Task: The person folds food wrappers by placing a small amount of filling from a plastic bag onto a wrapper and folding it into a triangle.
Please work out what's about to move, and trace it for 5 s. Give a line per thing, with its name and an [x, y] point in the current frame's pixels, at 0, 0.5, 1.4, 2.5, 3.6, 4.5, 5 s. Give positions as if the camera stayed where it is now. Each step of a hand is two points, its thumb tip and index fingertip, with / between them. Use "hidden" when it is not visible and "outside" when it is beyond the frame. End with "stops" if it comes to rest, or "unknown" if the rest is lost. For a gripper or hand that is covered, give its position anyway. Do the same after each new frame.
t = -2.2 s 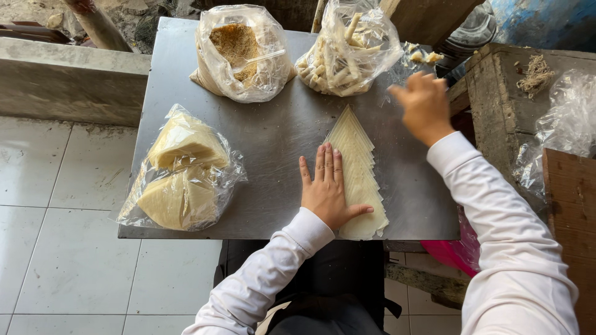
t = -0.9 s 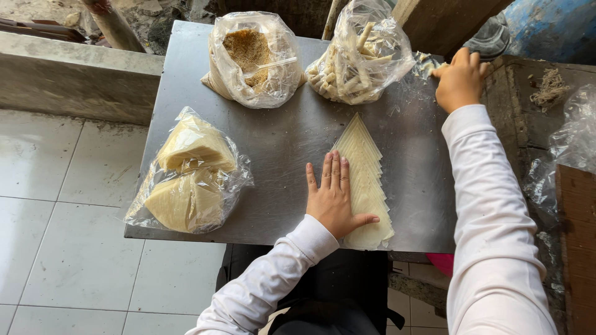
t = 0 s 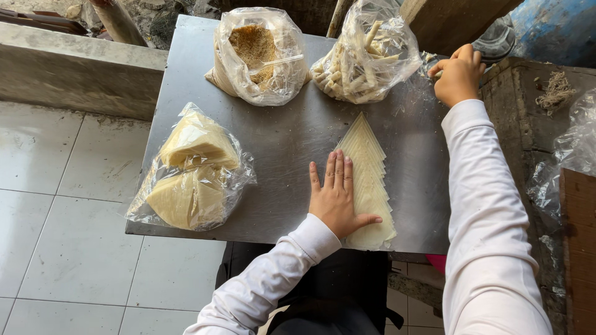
triangular pastry wrapper: hidden hidden hidden hidden [362, 225] [299, 173] [306, 184]
small clear plastic spoon: [281, 61] [281, 61] [281, 61] [275, 70] [281, 64] [281, 64] [280, 73]
left hand: [382, 221]/[345, 159] [383, 220]/[346, 158] [383, 223]/[345, 159] [378, 225]/[348, 166] [338, 245]/[351, 232] [267, 217]/[263, 202] [291, 199]/[279, 172]
right hand: [437, 74]/[427, 72] [395, 139]/[365, 135] [390, 118]/[361, 111] [281, 65]/[283, 57] [366, 233]/[369, 216] [287, 192]/[288, 173] [293, 74]/[304, 66]

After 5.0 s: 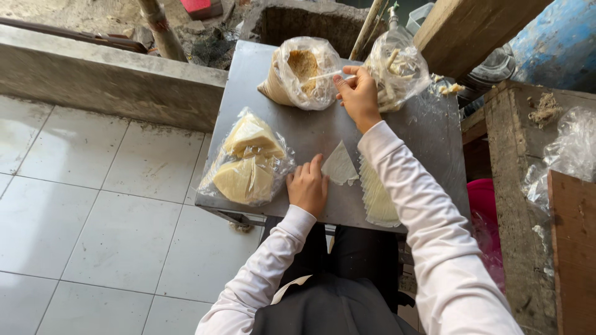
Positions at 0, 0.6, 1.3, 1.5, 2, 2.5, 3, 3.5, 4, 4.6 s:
small clear plastic spoon: [324, 75] [319, 68] [338, 81] [353, 113] [351, 166] [352, 167] [374, 142] [306, 80] stops
spoonful of brown filling: hidden hidden hidden [336, 111] [337, 167] [336, 167] [339, 168] [339, 168] [339, 168] hidden
right hand: [334, 77]/[341, 71] [326, 63]/[324, 65] [362, 76]/[355, 77] [383, 107]/[376, 108] [375, 156]/[367, 158] [376, 164]/[371, 162] [401, 143]/[393, 139] [341, 100]/[354, 78] [354, 177]/[358, 173] [348, 169]/[346, 159]

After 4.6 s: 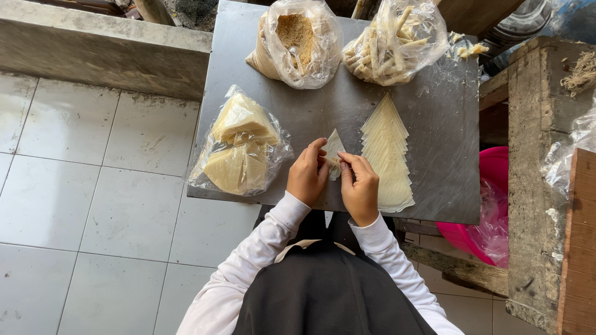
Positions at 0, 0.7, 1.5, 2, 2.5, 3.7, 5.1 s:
triangular pastry wrapper: [333, 155] [332, 154] [329, 152] [329, 147] [331, 146] stops
left hand: [327, 162]/[323, 140] [325, 162]/[321, 139] [322, 165]/[326, 154] [323, 155]/[322, 137] [325, 157]/[325, 145] [322, 155]/[322, 139] [327, 148]/[326, 138]
right hand: [343, 162]/[341, 152] [337, 167]/[341, 157] [330, 179]/[329, 165] [329, 160]/[336, 151] [332, 160]/[337, 156] [328, 158]/[336, 155] [334, 153]/[337, 149]

